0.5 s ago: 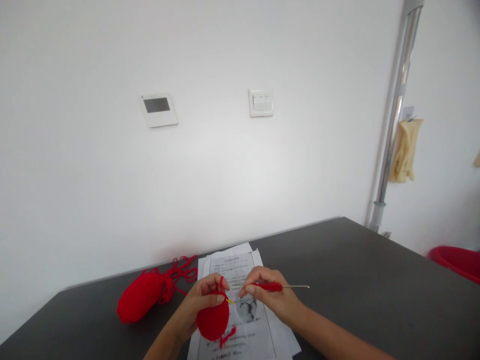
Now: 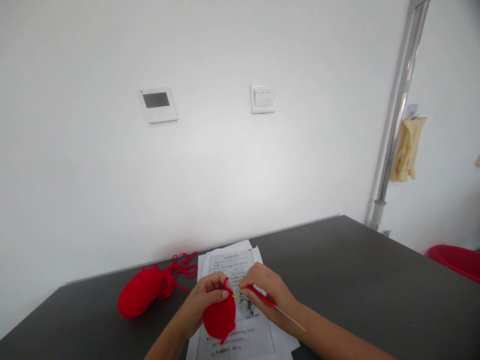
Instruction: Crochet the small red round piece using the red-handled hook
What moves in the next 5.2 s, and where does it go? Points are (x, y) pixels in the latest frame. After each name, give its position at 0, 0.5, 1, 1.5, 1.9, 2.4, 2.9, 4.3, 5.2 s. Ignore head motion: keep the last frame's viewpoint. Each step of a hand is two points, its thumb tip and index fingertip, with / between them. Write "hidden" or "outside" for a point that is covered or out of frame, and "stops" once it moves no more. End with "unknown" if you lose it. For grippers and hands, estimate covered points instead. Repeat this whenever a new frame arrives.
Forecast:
small red round crochet piece: (219, 316) (226, 324) (228, 321) (227, 318) (223, 313) (223, 314) (224, 314) (227, 312) (230, 305)
red-handled crochet hook: (263, 298) (261, 313) (261, 315) (264, 301) (278, 304) (276, 303) (264, 312) (269, 284) (263, 304)
left hand: (232, 293)/(229, 293) (241, 303)/(236, 300) (243, 302)/(235, 301) (239, 294)/(232, 297) (235, 287)/(230, 291) (235, 287)/(230, 291) (232, 292)/(237, 272) (233, 290)/(235, 275) (228, 289)/(236, 281)
right hand: (244, 292)/(240, 293) (241, 301)/(238, 302) (243, 299)/(242, 303) (245, 290)/(245, 294) (249, 293)/(252, 308) (248, 291)/(251, 306) (246, 300)/(238, 301) (249, 288)/(246, 292) (247, 299)/(243, 306)

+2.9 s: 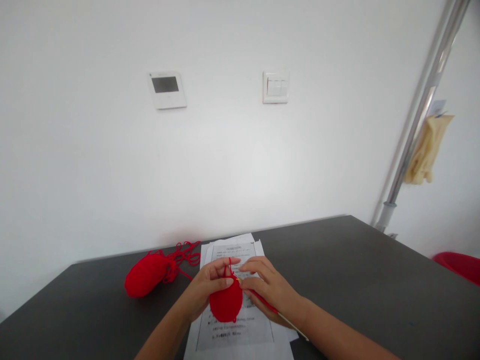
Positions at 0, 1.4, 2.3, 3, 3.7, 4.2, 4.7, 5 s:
small red round crochet piece: (226, 301) (229, 300) (232, 293) (237, 293) (243, 292) (235, 288) (231, 287) (230, 294)
red-handled crochet hook: (265, 303) (271, 277) (265, 295) (265, 297) (260, 303) (261, 298) (261, 290) (263, 276)
left hand: (235, 281)/(239, 262) (236, 279)/(237, 265) (231, 278)/(238, 271) (238, 274)/(238, 258) (243, 271)/(237, 259) (235, 275)/(238, 259) (229, 275)/(236, 261) (230, 280)/(234, 273)
right hand: (248, 290)/(240, 290) (252, 279)/(248, 282) (249, 290)/(245, 296) (248, 285)/(243, 285) (244, 284)/(240, 284) (243, 287)/(242, 286) (247, 287)/(241, 286) (244, 280)/(246, 285)

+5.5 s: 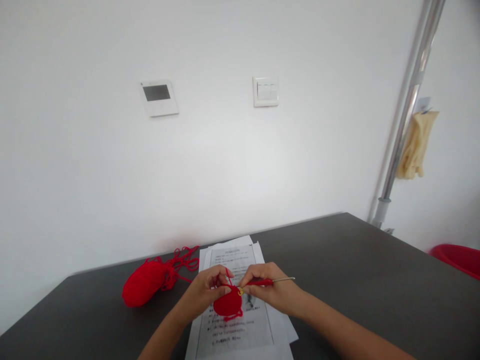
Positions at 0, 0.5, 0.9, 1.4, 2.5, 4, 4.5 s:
small red round crochet piece: (227, 302) (228, 302) (229, 299) (228, 297) (229, 289) (234, 303) (238, 302)
red-handled crochet hook: (260, 283) (263, 276) (264, 273) (262, 276) (259, 296) (263, 283) (265, 286)
left hand: (231, 288)/(232, 281) (231, 289)/(231, 282) (230, 287)/(232, 279) (229, 285)/(230, 276) (226, 280)/(227, 282) (241, 288)/(242, 262) (244, 283)/(237, 256)
right hand: (244, 290)/(242, 293) (244, 286)/(244, 289) (241, 279)/(246, 281) (242, 282)/(244, 287) (245, 293)/(239, 298) (242, 283)/(241, 286) (244, 279)/(247, 286)

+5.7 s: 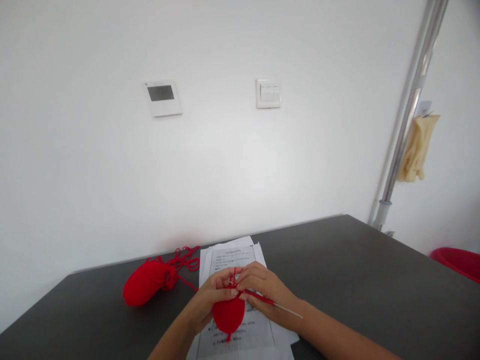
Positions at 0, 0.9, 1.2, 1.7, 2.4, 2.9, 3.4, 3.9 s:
small red round crochet piece: (228, 312) (211, 301) (212, 301) (221, 306) (230, 300) (229, 299) (230, 300) (232, 297)
red-handled crochet hook: (262, 298) (266, 296) (266, 290) (266, 289) (267, 288) (269, 278) (270, 284) (266, 298)
left hand: (240, 293)/(248, 272) (223, 290)/(232, 270) (225, 291)/(230, 276) (234, 293)/(239, 273) (237, 282)/(238, 265) (235, 279)/(234, 267) (236, 282)/(236, 269) (231, 280)/(236, 269)
right hand: (243, 298)/(235, 295) (244, 296)/(236, 293) (244, 292)/(239, 292) (244, 291)/(240, 289) (246, 287)/(242, 286) (249, 279)/(246, 281) (250, 286)/(246, 290) (248, 293)/(244, 295)

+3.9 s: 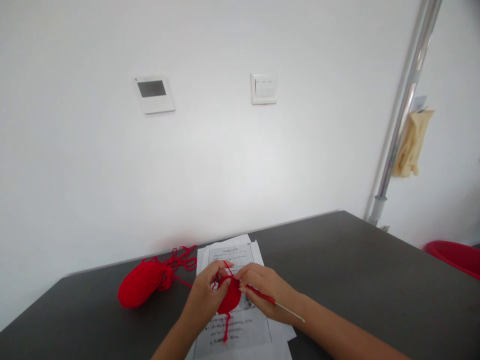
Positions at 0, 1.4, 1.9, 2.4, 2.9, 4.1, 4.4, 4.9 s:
small red round crochet piece: (229, 296) (235, 297) (237, 295) (235, 295) (227, 289) (223, 294) (226, 301) (228, 309)
red-handled crochet hook: (263, 296) (261, 300) (259, 307) (259, 306) (258, 289) (259, 291) (262, 269) (263, 298)
left hand: (228, 279)/(232, 267) (238, 277)/(235, 263) (239, 274)/(236, 262) (237, 276)/(235, 260) (227, 276)/(231, 266) (227, 280)/(228, 278) (232, 284)/(232, 276) (234, 290)/(235, 280)
right hand: (244, 292)/(240, 294) (242, 292)/(238, 290) (241, 292)/(237, 291) (240, 291)/(237, 289) (241, 286)/(238, 286) (243, 289)/(239, 291) (241, 276)/(244, 279) (242, 297)/(234, 297)

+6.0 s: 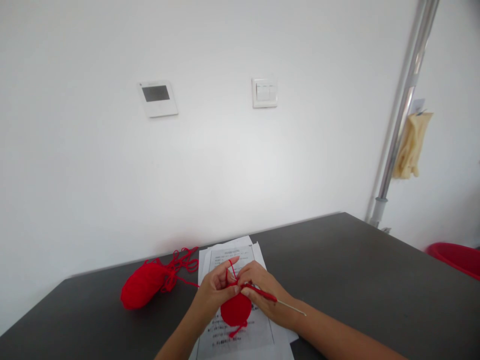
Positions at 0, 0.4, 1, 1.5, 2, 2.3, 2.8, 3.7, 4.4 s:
small red round crochet piece: (235, 308) (241, 299) (227, 316) (220, 305) (214, 302) (213, 303) (212, 307) (216, 307) (227, 304)
red-handled crochet hook: (265, 294) (256, 306) (264, 300) (265, 304) (265, 302) (265, 299) (265, 299) (265, 286) (271, 280)
left hand: (243, 287)/(240, 258) (245, 275)/(240, 259) (237, 296)/(244, 276) (233, 289)/(237, 266) (229, 291)/(234, 272) (227, 295)/(233, 277) (226, 300)/(232, 282) (231, 296)/(226, 291) (239, 288)/(232, 289)
right hand: (244, 291)/(238, 291) (239, 290)/(233, 278) (239, 301)/(237, 294) (242, 300)/(237, 296) (242, 303)/(237, 299) (242, 301)/(238, 302) (242, 303)/(238, 302) (242, 292)/(240, 293) (247, 278)/(246, 285)

